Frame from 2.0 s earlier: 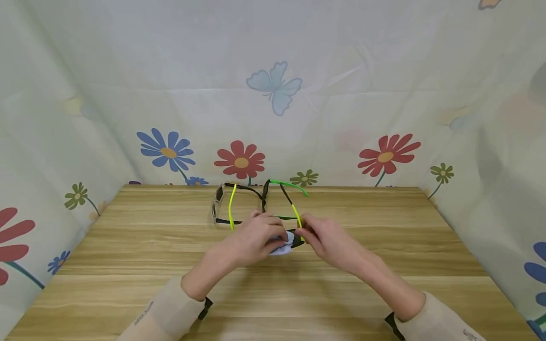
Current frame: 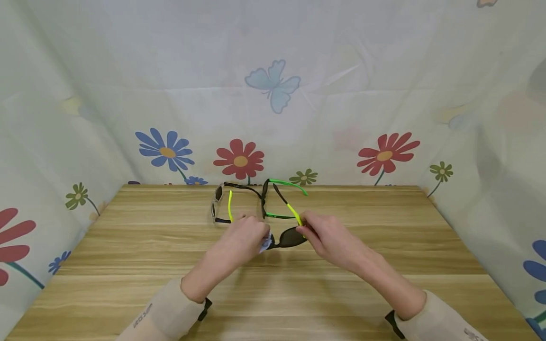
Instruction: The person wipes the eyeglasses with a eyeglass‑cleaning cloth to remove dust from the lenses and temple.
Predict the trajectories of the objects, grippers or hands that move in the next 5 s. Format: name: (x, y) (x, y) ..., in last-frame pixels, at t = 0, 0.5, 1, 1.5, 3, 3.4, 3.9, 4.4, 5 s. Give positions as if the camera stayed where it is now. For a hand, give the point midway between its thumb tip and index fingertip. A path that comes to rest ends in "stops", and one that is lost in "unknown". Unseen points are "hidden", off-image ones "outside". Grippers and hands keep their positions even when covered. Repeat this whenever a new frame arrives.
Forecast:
black sunglasses with neon yellow temples: (278, 242) (279, 244) (282, 244) (283, 245) (296, 241) (299, 245) (305, 250) stops
light blue cleaning cloth: (266, 243) (266, 247) (265, 246) (270, 251) (272, 245) (268, 252) (270, 267) (278, 270) (283, 273)
left hand: (266, 238) (270, 239) (266, 241) (278, 244) (278, 240) (271, 244) (274, 259) (281, 260) (285, 265)
right hand: (302, 229) (302, 228) (304, 227) (303, 229) (314, 219) (317, 218) (320, 218) (319, 215) (312, 216)

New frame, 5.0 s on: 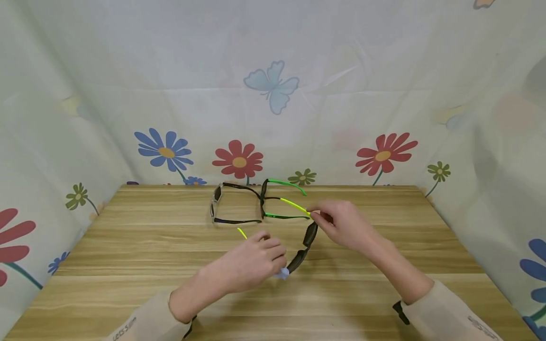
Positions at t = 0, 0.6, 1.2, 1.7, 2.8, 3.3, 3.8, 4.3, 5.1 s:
light blue cleaning cloth: (282, 273) (283, 278) (285, 290) (287, 293) (276, 292) (253, 287) (243, 277) (278, 291) (286, 289)
left hand: (284, 265) (287, 271) (288, 281) (289, 284) (278, 285) (258, 282) (254, 272) (284, 286) (287, 283)
right hand: (311, 216) (306, 248) (306, 259) stops

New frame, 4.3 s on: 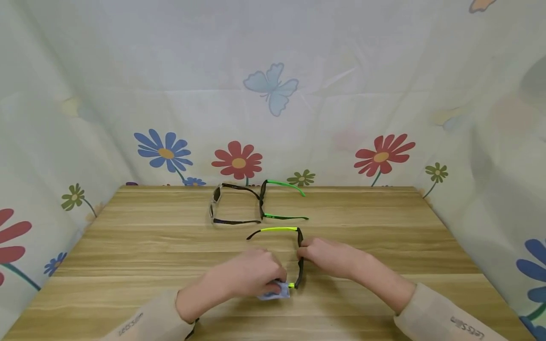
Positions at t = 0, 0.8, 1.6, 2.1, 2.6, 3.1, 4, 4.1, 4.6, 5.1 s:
light blue cleaning cloth: (277, 291) (285, 289) (249, 282) (245, 261) (262, 241) (273, 235) (287, 236) stops
left hand: (283, 285) (286, 284) (253, 279) (251, 257) (269, 238) (278, 231) (290, 232) stops

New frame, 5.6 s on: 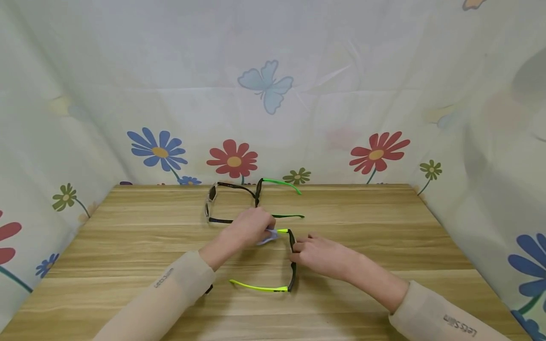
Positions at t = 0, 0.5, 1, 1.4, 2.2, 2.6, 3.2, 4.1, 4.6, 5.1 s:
black sunglasses with neon yellow temples: (293, 256) (293, 256) (293, 255) (293, 255) (293, 255) (294, 255) (294, 255) (301, 249) (307, 243) (326, 233)
light blue cleaning cloth: (269, 236) (247, 243) (238, 236) (255, 234) (275, 235) (283, 234) (283, 234) (271, 231) (259, 229) (242, 230)
left hand: (274, 232) (254, 237) (247, 232) (265, 229) (281, 231) (289, 231) (287, 231) (276, 227) (266, 227) (250, 227)
right hand: (302, 256) (301, 256) (301, 256) (302, 256) (301, 256) (302, 257) (301, 255) (309, 249) (315, 244) (331, 236)

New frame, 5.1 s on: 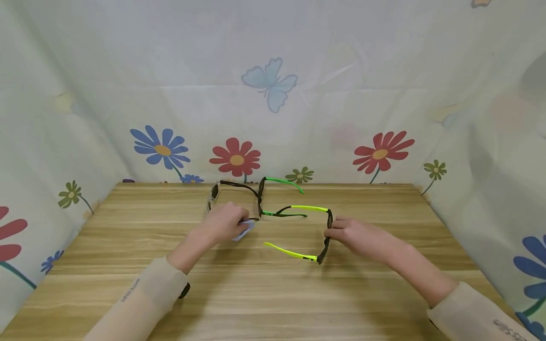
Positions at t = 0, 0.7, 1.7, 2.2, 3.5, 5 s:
black sunglasses with neon yellow temples: (328, 233) (335, 223) (330, 212) (333, 207) (322, 212) (322, 212)
light blue cleaning cloth: (245, 229) (243, 231) (243, 233) (243, 235) (244, 236) (244, 240)
right hand: (334, 236) (340, 225) (337, 214) (340, 209) (300, 218) (274, 221)

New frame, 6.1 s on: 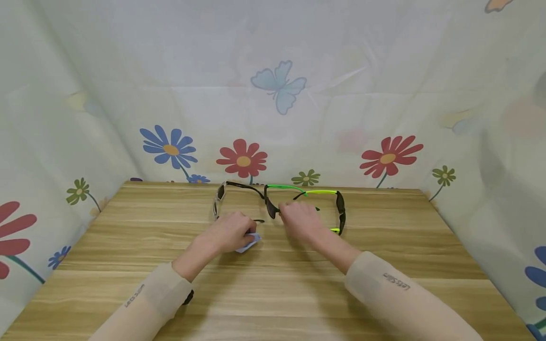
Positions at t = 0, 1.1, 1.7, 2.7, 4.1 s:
light blue cleaning cloth: (250, 242) (250, 239) (253, 233) (264, 218) (281, 221)
blue-lensed sunglasses with green temples: (269, 202) (273, 191) (282, 188) (278, 214) (290, 217)
left hand: (258, 236) (261, 233) (260, 228) (269, 216) (283, 223)
right hand: (287, 213) (298, 199) (310, 195) (306, 210) (296, 220)

